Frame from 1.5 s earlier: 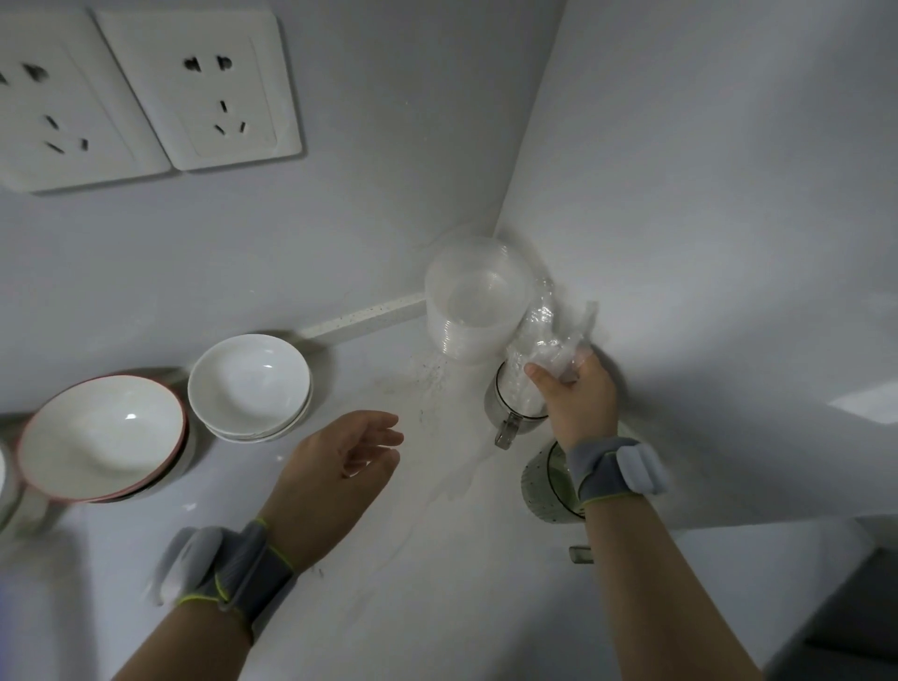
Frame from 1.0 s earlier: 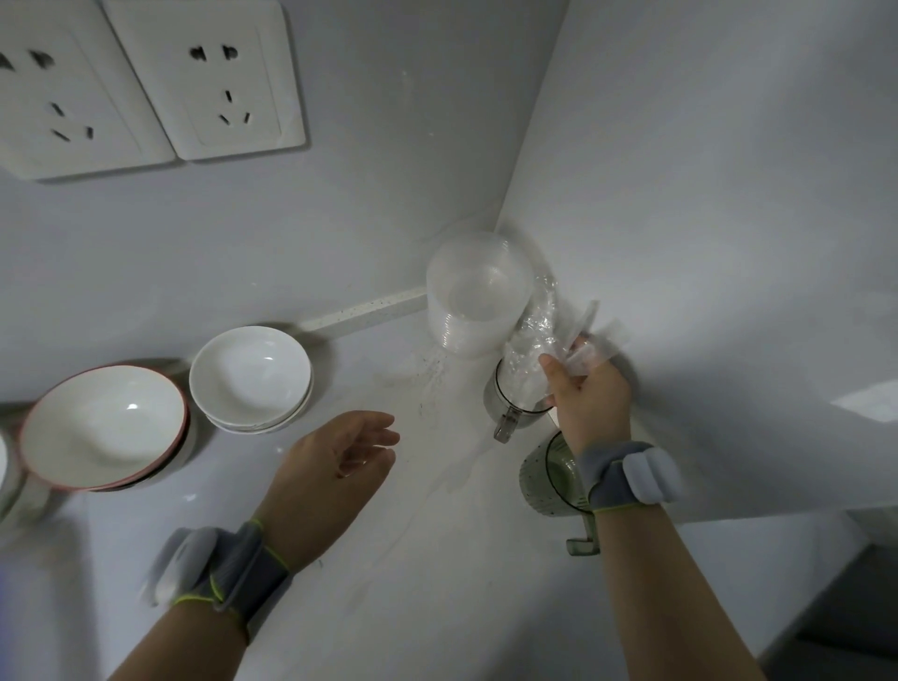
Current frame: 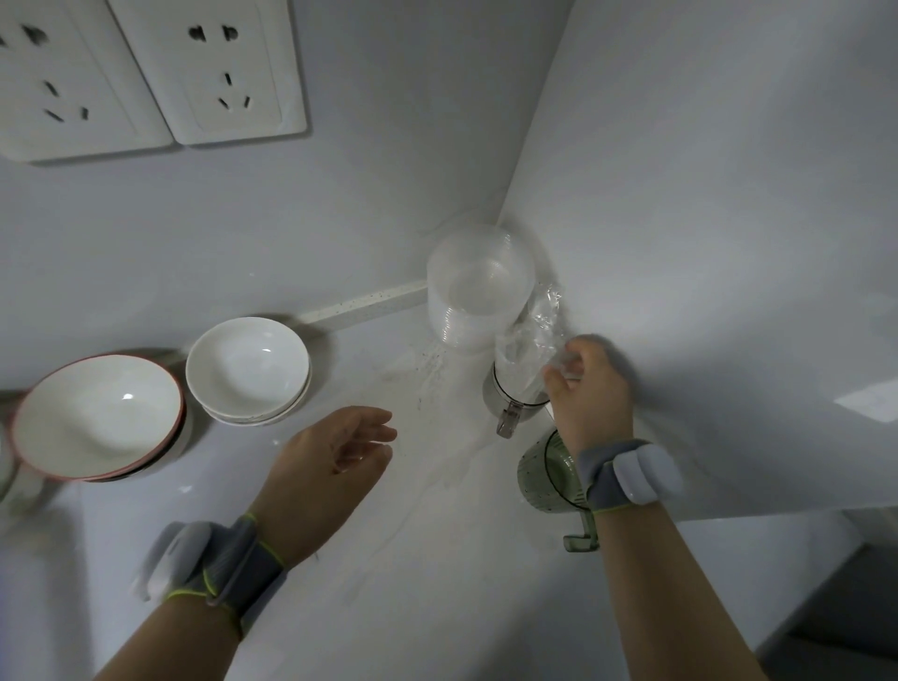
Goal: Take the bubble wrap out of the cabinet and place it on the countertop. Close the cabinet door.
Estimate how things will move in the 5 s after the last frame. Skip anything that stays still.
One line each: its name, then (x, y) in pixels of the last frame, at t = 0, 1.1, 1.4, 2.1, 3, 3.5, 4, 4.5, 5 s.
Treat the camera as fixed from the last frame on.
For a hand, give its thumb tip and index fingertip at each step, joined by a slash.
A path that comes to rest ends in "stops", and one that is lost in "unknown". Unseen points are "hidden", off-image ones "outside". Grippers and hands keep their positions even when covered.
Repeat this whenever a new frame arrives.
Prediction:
left hand: (385, 444)/(394, 412) (373, 443)/(383, 414) (370, 447)/(380, 417) (334, 471)/(346, 437) unknown
right hand: (551, 367)/(567, 343) (510, 323)/(541, 303) (520, 350)/(524, 324) (528, 355)/(533, 329) unknown

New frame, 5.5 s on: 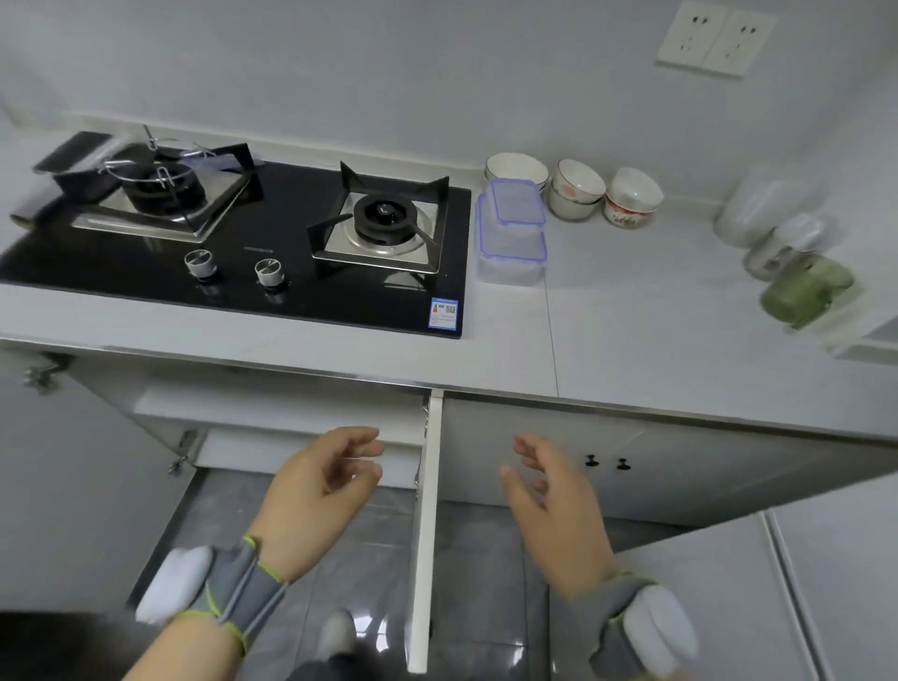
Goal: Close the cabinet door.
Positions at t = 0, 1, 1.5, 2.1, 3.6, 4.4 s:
white cabinet door with black knob: (424, 527) (424, 527) (428, 536) (385, 544) (366, 427) (364, 425)
left hand: (373, 466)/(382, 434) outside outside outside (162, 517)/(155, 495) (153, 506)/(142, 478)
right hand: (503, 465)/(511, 432) outside/(430, 671) outside/(398, 638) (309, 646)/(316, 610) (258, 451)/(245, 400) (238, 453)/(233, 416)

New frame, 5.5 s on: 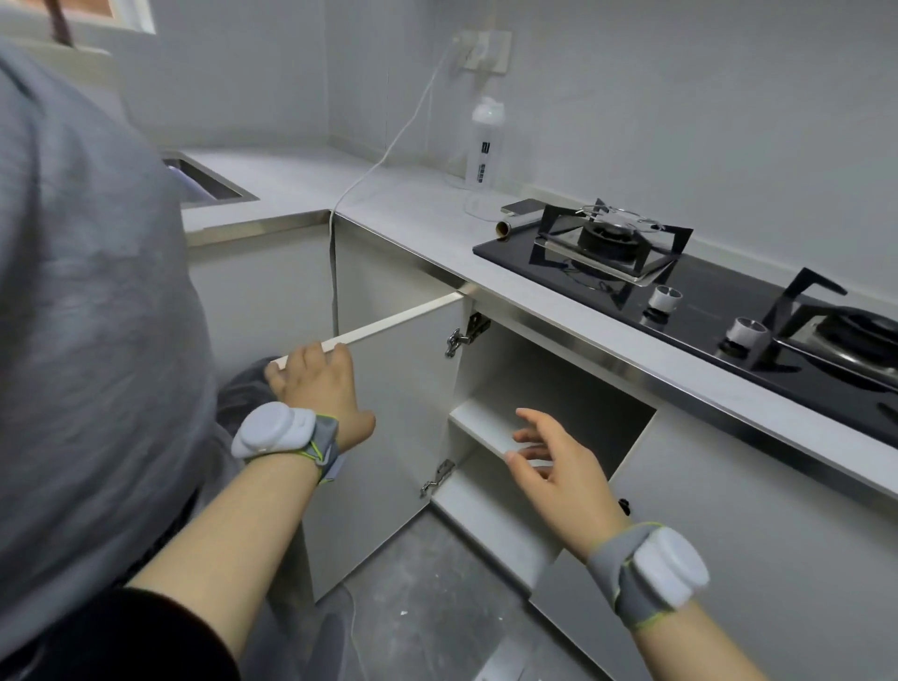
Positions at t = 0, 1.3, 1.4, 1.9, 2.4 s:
white cabinet door with black knob: (376, 435) (492, 455) (495, 454) (511, 444) (521, 443)
left hand: (364, 413)/(341, 362) (590, 471)/(582, 404) (600, 470)/(589, 401) (640, 458)/(628, 386) (657, 451)/(623, 383)
right hand: (509, 449)/(511, 408) (711, 532)/(716, 487) (725, 535)/(731, 492) (748, 548)/(754, 507) (742, 539)/(750, 503)

